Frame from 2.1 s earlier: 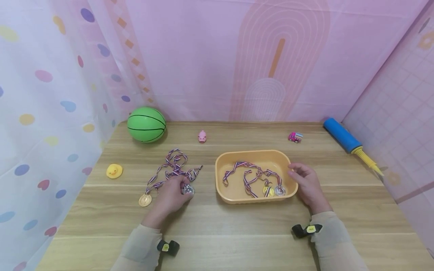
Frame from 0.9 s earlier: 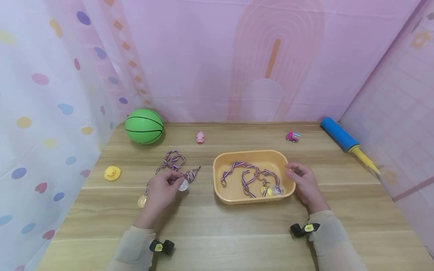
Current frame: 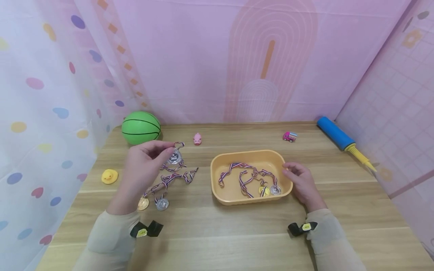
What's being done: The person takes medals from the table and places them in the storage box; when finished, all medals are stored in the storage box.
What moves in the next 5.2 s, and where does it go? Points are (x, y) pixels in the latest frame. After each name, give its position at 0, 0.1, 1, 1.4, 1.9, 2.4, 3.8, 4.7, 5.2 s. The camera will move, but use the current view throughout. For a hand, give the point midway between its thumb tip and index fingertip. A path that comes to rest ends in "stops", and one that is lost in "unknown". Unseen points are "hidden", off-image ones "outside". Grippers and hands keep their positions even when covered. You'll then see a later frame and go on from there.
silver medal with striped ribbon: (174, 157) (180, 155) (249, 159) (259, 176) (255, 185) (253, 188) (253, 192) stops
left hand: (166, 147) (171, 145) (240, 151) (251, 169) (247, 178) (247, 182) (245, 184) (188, 175) (151, 187)

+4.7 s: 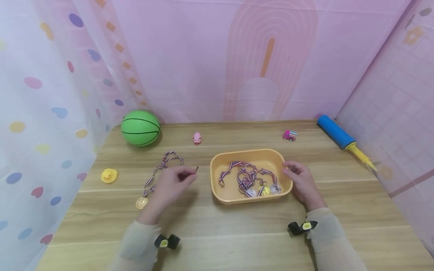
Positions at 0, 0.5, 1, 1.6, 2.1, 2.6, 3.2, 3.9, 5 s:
silver medal with striped ribbon: (162, 203) (162, 203) (166, 201) (180, 198) (195, 193) (196, 191) (197, 190) (198, 189) (180, 165)
left hand: (187, 174) (151, 186) (157, 194) (173, 196) (190, 192) (191, 190) (191, 189) (193, 188) (169, 164)

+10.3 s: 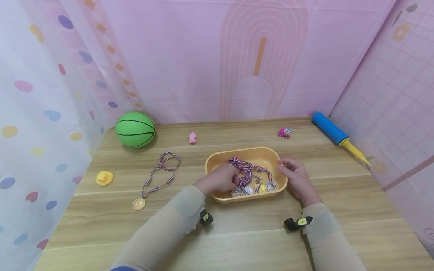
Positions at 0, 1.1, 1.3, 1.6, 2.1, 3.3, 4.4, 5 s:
bronze medal with striped ribbon: (138, 204) (138, 204) (138, 204) (138, 204) (138, 204) (140, 201) (141, 205) (146, 180)
left hand: (226, 186) (224, 175) (208, 169) (166, 174) (127, 195) (136, 201) (137, 196) (141, 173)

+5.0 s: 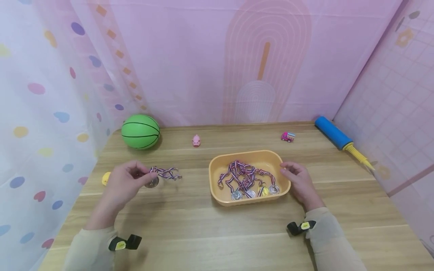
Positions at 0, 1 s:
bronze medal with striped ribbon: (151, 181) (205, 141)
left hand: (146, 174) (196, 134)

